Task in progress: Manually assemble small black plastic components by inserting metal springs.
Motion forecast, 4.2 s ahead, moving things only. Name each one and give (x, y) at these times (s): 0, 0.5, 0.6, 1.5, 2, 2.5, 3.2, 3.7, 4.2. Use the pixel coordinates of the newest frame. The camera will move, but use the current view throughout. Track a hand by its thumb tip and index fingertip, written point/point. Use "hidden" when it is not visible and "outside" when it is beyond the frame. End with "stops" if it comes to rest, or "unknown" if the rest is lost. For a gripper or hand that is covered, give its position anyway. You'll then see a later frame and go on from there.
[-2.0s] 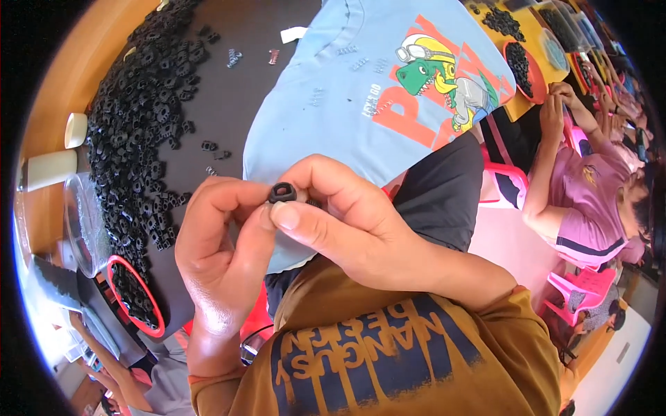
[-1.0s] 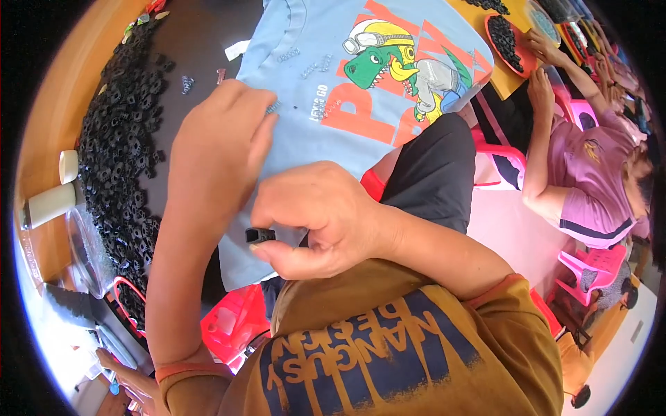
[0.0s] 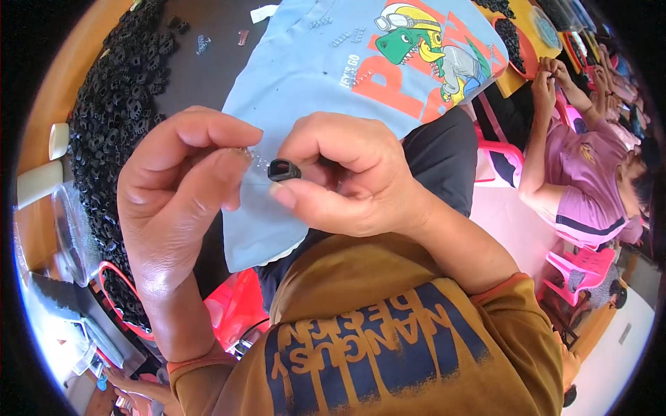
black plastic cord-lock housing: (283, 171) (277, 175) (277, 182) (262, 80) (247, 98) (261, 92) (276, 138) (278, 123) (276, 118)
small metal coil spring: (253, 157) (266, 174) hidden hidden hidden hidden (273, 135) (273, 126) (273, 116)
small black plastic plunger: hidden hidden hidden hidden hidden (286, 161) (259, 146) (260, 135) (254, 131)
left hand: (235, 158)/(241, 135) (234, 179)/(251, 162) (237, 185)/(253, 168) (285, 161)/(285, 138) (276, 153)/(265, 132) (274, 164)/(267, 151) (234, 158)/(251, 126) (244, 153)/(254, 112) (251, 140)/(249, 123)
right hand: (284, 195)/(297, 177) (279, 199)/(295, 182) (277, 200)/(295, 183) (274, 68)/(248, 103) (259, 89)/(224, 120) (270, 88)/(246, 113) (280, 158)/(269, 135) (277, 148)/(271, 124) (274, 144)/(273, 123)

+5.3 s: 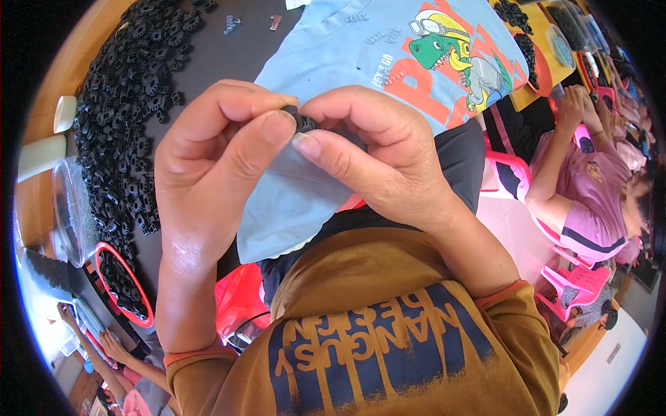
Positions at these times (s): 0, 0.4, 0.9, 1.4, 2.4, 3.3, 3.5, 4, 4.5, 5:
black plastic cord-lock housing: (306, 124) (304, 130) (306, 131) (305, 135) (305, 150) (307, 150) (305, 145) (305, 141) (310, 138) (316, 132)
small black plastic plunger: (290, 112) (288, 121) (292, 123) (291, 124) (287, 144) (295, 141) (297, 135) (298, 132) (312, 128) (306, 134)
left hand: (280, 125)/(287, 107) (271, 134)/(280, 120) (272, 136)/(275, 129) (280, 135)/(280, 134) (269, 152)/(271, 145) (275, 163)/(280, 133) (290, 173)/(294, 120) (289, 161)/(295, 110) (304, 155)/(309, 102) (277, 150)/(307, 109)
right hand: (308, 150)/(300, 127) (300, 153)/(306, 133) (303, 154)/(308, 137) (307, 161)/(302, 147) (307, 171)/(308, 159) (308, 171)/(312, 158) (311, 165)/(314, 162) (314, 155)/(308, 157) (319, 155)/(312, 158) (318, 156)/(316, 152)

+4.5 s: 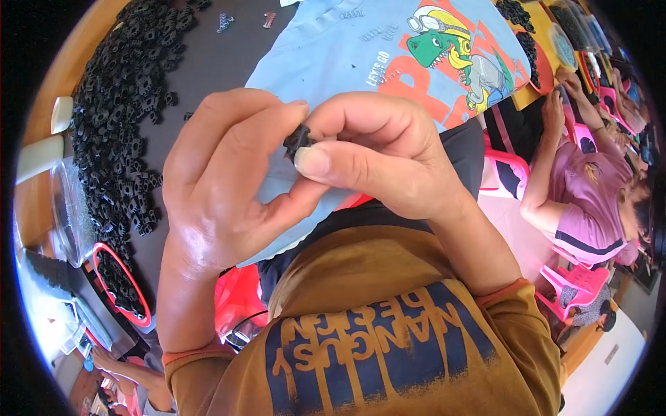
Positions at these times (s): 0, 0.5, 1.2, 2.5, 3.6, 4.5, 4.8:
black plastic cord-lock housing: (299, 142) (305, 136) (302, 146) (299, 149) (305, 129) (376, 277) (362, 285)
small metal coil spring: hidden hidden (297, 145) hidden hidden (368, 277) hidden
small black plastic plunger: (301, 132) (295, 138) (278, 142) (286, 136) (293, 125) (349, 273) (343, 280)
left hand: (295, 158)/(297, 105) (266, 155)/(295, 112) (273, 165)/(268, 121) (269, 132)/(275, 119) (276, 145)/(288, 124) (338, 289)/(341, 262) (333, 292)/(338, 273)
right hand: (307, 161)/(301, 163) (306, 161)/(305, 156) (300, 170)/(303, 153) (295, 172)/(304, 160) (310, 164)/(311, 164) (372, 288)/(382, 266) (361, 299)/(364, 278)

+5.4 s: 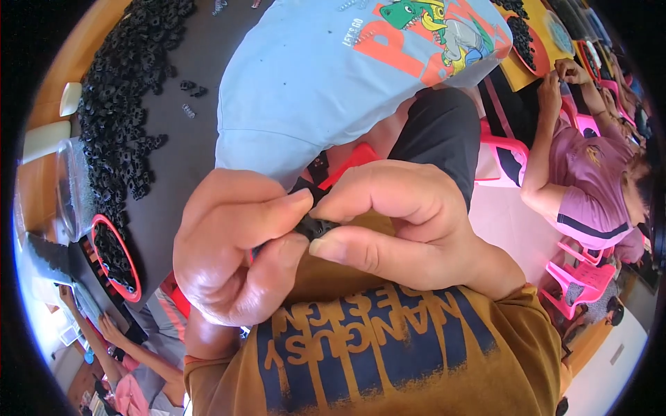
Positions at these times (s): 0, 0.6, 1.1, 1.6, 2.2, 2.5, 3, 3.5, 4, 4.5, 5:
black plastic cord-lock housing: (319, 226) (325, 220) (324, 212) (326, 204) (325, 190) (324, 198) (327, 205) (333, 205) (344, 74) outside hidden
left hand: (288, 226)/(298, 204) (295, 224)/(309, 202) (320, 215)/(314, 180) (326, 212)/(322, 181) (328, 200)/(317, 166) (328, 201)/(314, 159) (344, 197)/(320, 155) (346, 188)/(320, 158) (324, 171)/(326, 121) (314, 90)/(312, 67) (320, 101)/(324, 75)
right hand: (322, 248)/(334, 230) (330, 243)/(331, 223) (335, 228)/(329, 224) (338, 216)/(331, 217) (334, 217)/(306, 211) (335, 220)/(303, 210) (357, 208)/(318, 211) (359, 186)/(324, 212) (343, 150)/(310, 170) outside unknown

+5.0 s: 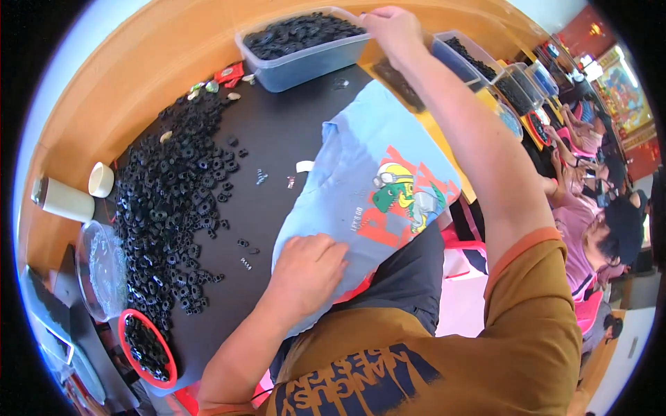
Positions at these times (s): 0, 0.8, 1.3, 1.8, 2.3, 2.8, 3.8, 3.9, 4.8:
small metal coil spring: (246, 263) (246, 263) (246, 263) (244, 268) (242, 272) (242, 282) (239, 285) (239, 286) (260, 299)
small black plastic plunger: (242, 242) (242, 242) (242, 242) (242, 242) (242, 242) (242, 242) (242, 242) (245, 241) (277, 302)
left hand: (343, 265)/(345, 249) (341, 275)/(346, 258) (327, 279)/(331, 268) (250, 269)/(247, 259) (233, 276)/(235, 269) (225, 277)/(235, 266) unknown
right hand: (360, 18)/(371, 20) (389, 100)/(382, 88) (396, 300)/(390, 292) (329, 301)/(324, 293) (259, 251)/(256, 243) (274, 287)/(265, 276) (252, 249)/(251, 238) (252, 248)/(252, 239) (286, 311)/(275, 300)

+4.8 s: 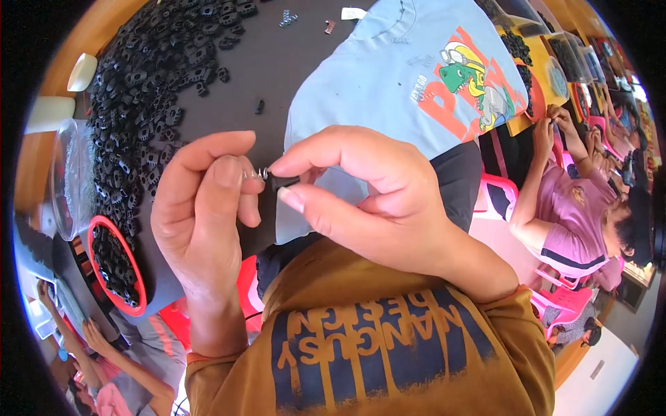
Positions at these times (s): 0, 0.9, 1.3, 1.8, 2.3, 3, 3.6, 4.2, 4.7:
small metal coil spring: (256, 174) (253, 129) (250, 136) (216, 188) (222, 191) (213, 193) (234, 197) (320, 210) (322, 207)
small black plastic plunger: (284, 182) (326, 89) (328, 96) stops
black plastic cord-lock housing: hidden hidden hidden hidden hidden hidden (292, 155) (338, 202) (343, 191)
left hand: (224, 158)/(241, 136) (245, 144)/(253, 121) (244, 156)/(248, 128) (214, 204)/(210, 180) (228, 200)/(223, 176) (224, 201)/(215, 177) (238, 212)/(231, 182) (303, 220)/(306, 197) (304, 216)/(309, 200)
right hand: (298, 197)/(283, 173) (336, 95)/(331, 83) (356, 70)/(356, 61) (341, 99)/(342, 86) (257, 127)/(259, 117) (204, 82)/(204, 74) (299, 177)/(281, 142) (340, 218)/(335, 197) (343, 211)/(321, 177)

